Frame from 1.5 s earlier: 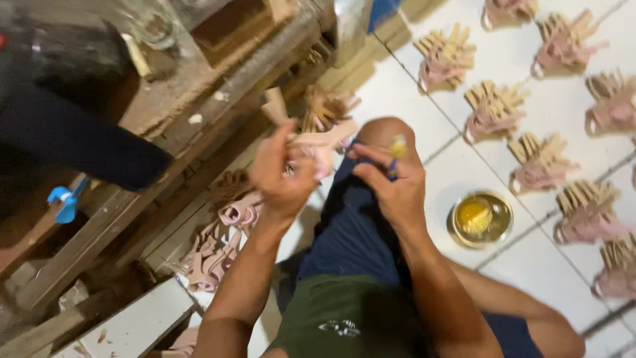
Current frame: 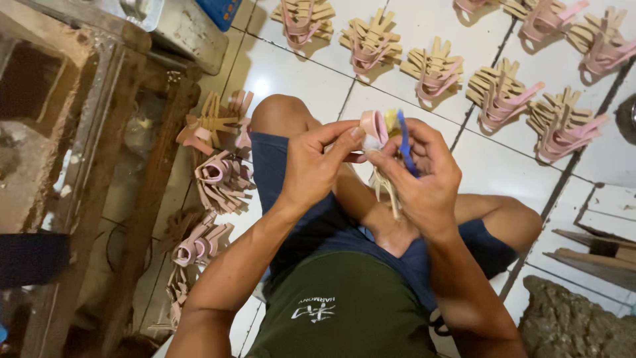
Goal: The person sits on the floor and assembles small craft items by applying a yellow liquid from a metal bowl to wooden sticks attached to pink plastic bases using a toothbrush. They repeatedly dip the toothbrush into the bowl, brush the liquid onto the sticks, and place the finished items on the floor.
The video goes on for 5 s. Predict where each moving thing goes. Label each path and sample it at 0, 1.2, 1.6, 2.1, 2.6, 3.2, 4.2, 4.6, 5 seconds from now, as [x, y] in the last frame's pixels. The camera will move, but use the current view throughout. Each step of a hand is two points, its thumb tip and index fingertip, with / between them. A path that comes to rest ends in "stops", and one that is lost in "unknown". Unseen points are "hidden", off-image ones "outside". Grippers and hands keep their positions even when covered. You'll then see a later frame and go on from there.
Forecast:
blue and yellow toothbrush: [404, 142] [409, 146] [400, 163] [498, 158] [485, 147] [496, 162] [477, 152] [493, 154] [487, 175]
pink and tan woven strap piece: [378, 154] [376, 196] [379, 162] [403, 166] [392, 159] [395, 146] [397, 174] [393, 169] [401, 181]
left hand: [356, 133]/[366, 124] [375, 181]/[374, 133] [370, 165]/[369, 140] [371, 171]/[380, 152] [358, 165]/[373, 156] [362, 153]/[373, 128] [389, 187]/[408, 171] [371, 155]/[374, 132] [377, 172]/[381, 145]
right hand: [375, 159]/[396, 129] [401, 165]/[400, 148] [391, 171]/[407, 153] [433, 161]/[436, 158] [427, 150]/[430, 151] [451, 155]/[447, 144] [424, 169]/[424, 158] [456, 160]/[453, 142] [431, 187]/[432, 181]

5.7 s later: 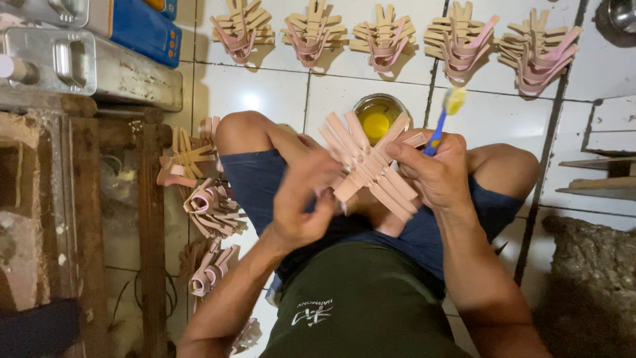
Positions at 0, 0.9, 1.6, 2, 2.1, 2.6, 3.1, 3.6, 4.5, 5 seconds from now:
blue and yellow toothbrush: [441, 122] [410, 135] [425, 138] [413, 148] [427, 134] [409, 131] [423, 136] [432, 114] [428, 112] [437, 115]
pink and tan woven strap piece: [369, 167] [368, 190] [361, 161] [361, 163] [364, 164] [374, 194] [361, 157] [363, 162] [369, 165] [373, 169]
left hand: [335, 188]/[335, 163] [369, 192]/[371, 196] [359, 163]/[364, 159] [359, 166]/[364, 164] [363, 170]/[366, 171] [374, 192]/[375, 196] [359, 161]/[365, 154] [360, 167]/[365, 159] [362, 173]/[366, 171] [373, 176]/[373, 160]
right hand: [396, 150]/[398, 150] [380, 159]/[386, 157] [386, 156]/[389, 150] [387, 162]/[391, 150] [405, 144]/[407, 129] [380, 161]/[388, 156] [390, 154]/[392, 150] [397, 144]/[394, 138] [399, 138]/[404, 145] [401, 140]/[402, 142]

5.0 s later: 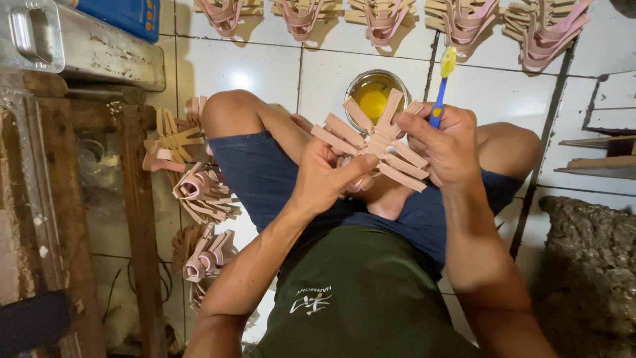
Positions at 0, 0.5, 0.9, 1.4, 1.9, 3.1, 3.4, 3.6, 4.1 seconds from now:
blue and yellow toothbrush: [441, 89] [400, 125] [479, 73] [435, 104] [417, 104] [457, 91] [470, 82] [472, 90] [454, 92]
pink and tan woven strap piece: [372, 149] [387, 181] [367, 127] [374, 126] [373, 166] [371, 133] [377, 123] [374, 127] [361, 129]
left hand: [372, 157]/[371, 140] [376, 185]/[379, 171] [361, 145]/[356, 121] [365, 141]/[367, 129] [360, 143]/[381, 146] [359, 138]/[360, 116] [345, 135]/[344, 107] [346, 139]/[346, 113] [332, 125]/[334, 103]
right hand: [402, 117]/[403, 120] [383, 154]/[385, 149] [434, 111]/[427, 86] [399, 137]/[401, 136] [401, 143]/[400, 110] [407, 120]/[419, 111] [417, 112]/[427, 102] [419, 115]/[431, 106] [428, 112]/[423, 111]

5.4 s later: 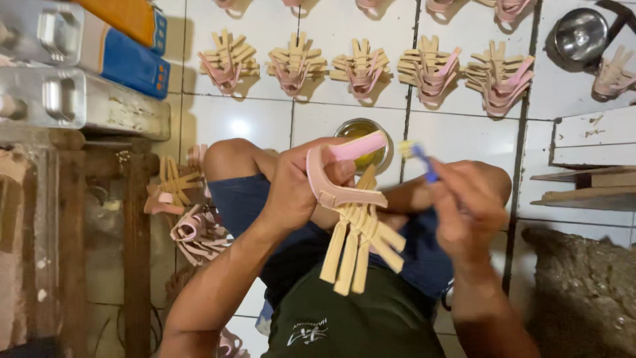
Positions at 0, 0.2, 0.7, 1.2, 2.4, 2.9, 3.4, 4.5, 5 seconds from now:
blue and yellow toothbrush: [425, 165] [397, 157] [409, 151] [416, 153] [415, 177] [419, 168] [429, 179] [439, 153] [416, 178]
pink and tan woven strap piece: [353, 207] [347, 214] [351, 218] [364, 215] [349, 221] [349, 217] [345, 209] [361, 200] [344, 210]
left hand: [346, 166]/[355, 151] [338, 166]/[351, 150] [346, 177]/[353, 153] [355, 225]/[369, 200] [327, 240]/[372, 200] [327, 238]/[369, 194] [334, 221]/[360, 184] [331, 189]/[356, 173] [355, 206]/[362, 178]
right hand: [440, 181]/[438, 160] [412, 172]/[410, 153] [426, 168]/[424, 149] [403, 180]/[403, 161] [426, 175]/[414, 164] [435, 182]/[428, 163] [443, 185]/[438, 167] [409, 175]/[410, 172] [422, 184]/[412, 167]

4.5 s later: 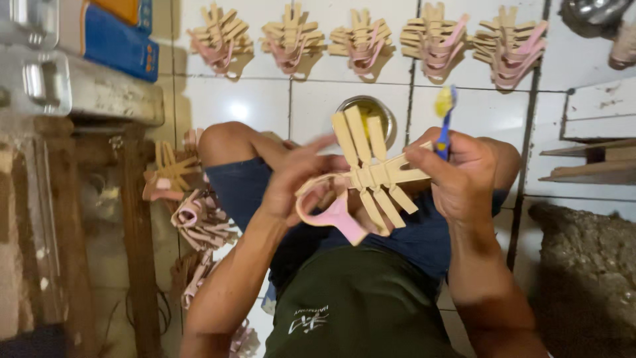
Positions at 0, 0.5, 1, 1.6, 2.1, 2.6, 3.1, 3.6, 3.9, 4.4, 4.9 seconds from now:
blue and yellow toothbrush: [444, 127] [420, 155] [432, 126] [418, 133] [413, 154] [380, 127] [447, 125] [414, 137] [432, 113] [416, 154] [424, 151]
pink and tan woven strap piece: [362, 180] [347, 191] [342, 189] [341, 187] [332, 172] [303, 177] [288, 163] [314, 155] [313, 151] [311, 149] [304, 151]
left hand: [331, 170]/[356, 152] [356, 187]/[363, 157] [349, 189]/[358, 152] [345, 180]/[359, 149] [329, 160]/[339, 130] [311, 168]/[321, 140] [297, 155]/[298, 119] [327, 144]/[329, 105] [314, 141]/[326, 109] [313, 136]/[320, 100] [332, 159]/[307, 111]
right hand: [412, 153]/[413, 149] [426, 161]/[415, 144] [443, 146]/[435, 130] [439, 148]/[432, 131] [423, 165]/[415, 146] [388, 133]/[387, 124] [443, 132]/[441, 124] [418, 148]/[416, 129] [436, 138]/[436, 121] [425, 164]/[419, 145] [437, 164]/[431, 152]

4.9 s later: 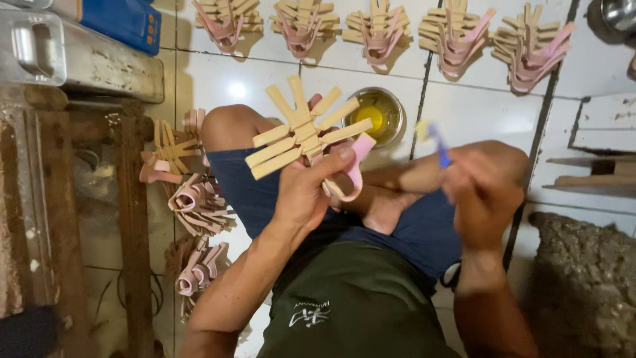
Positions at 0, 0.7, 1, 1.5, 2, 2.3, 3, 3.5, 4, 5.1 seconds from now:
blue and yellow toothbrush: [440, 150] [583, 134] [376, 198] [411, 101] [377, 5] [396, 28] [411, 124] [412, 122] [405, 130] [403, 138]
pink and tan woven strap piece: [312, 140] [310, 132] [344, 135] [389, 59] [383, 21] [370, 25] stops
left hand: [345, 152]/[320, 99] [343, 148]/[342, 140] [362, 134]/[365, 130] [369, 170]/[364, 147] [378, 181]/[377, 169] [378, 183]/[377, 169] [213, 159]/[210, 149] [162, 167]/[156, 168] [161, 168]/[159, 167] [172, 152]/[170, 145]
right hand: [453, 165]/[447, 152] [533, 159]/[525, 144] [385, 194]/[389, 171] [397, 103]/[402, 96] [364, 10]/[375, 14] [381, 30]/[391, 14] [393, 121]/[390, 123] [394, 122]/[389, 125] [387, 130]/[383, 128] [385, 138]/[381, 138]

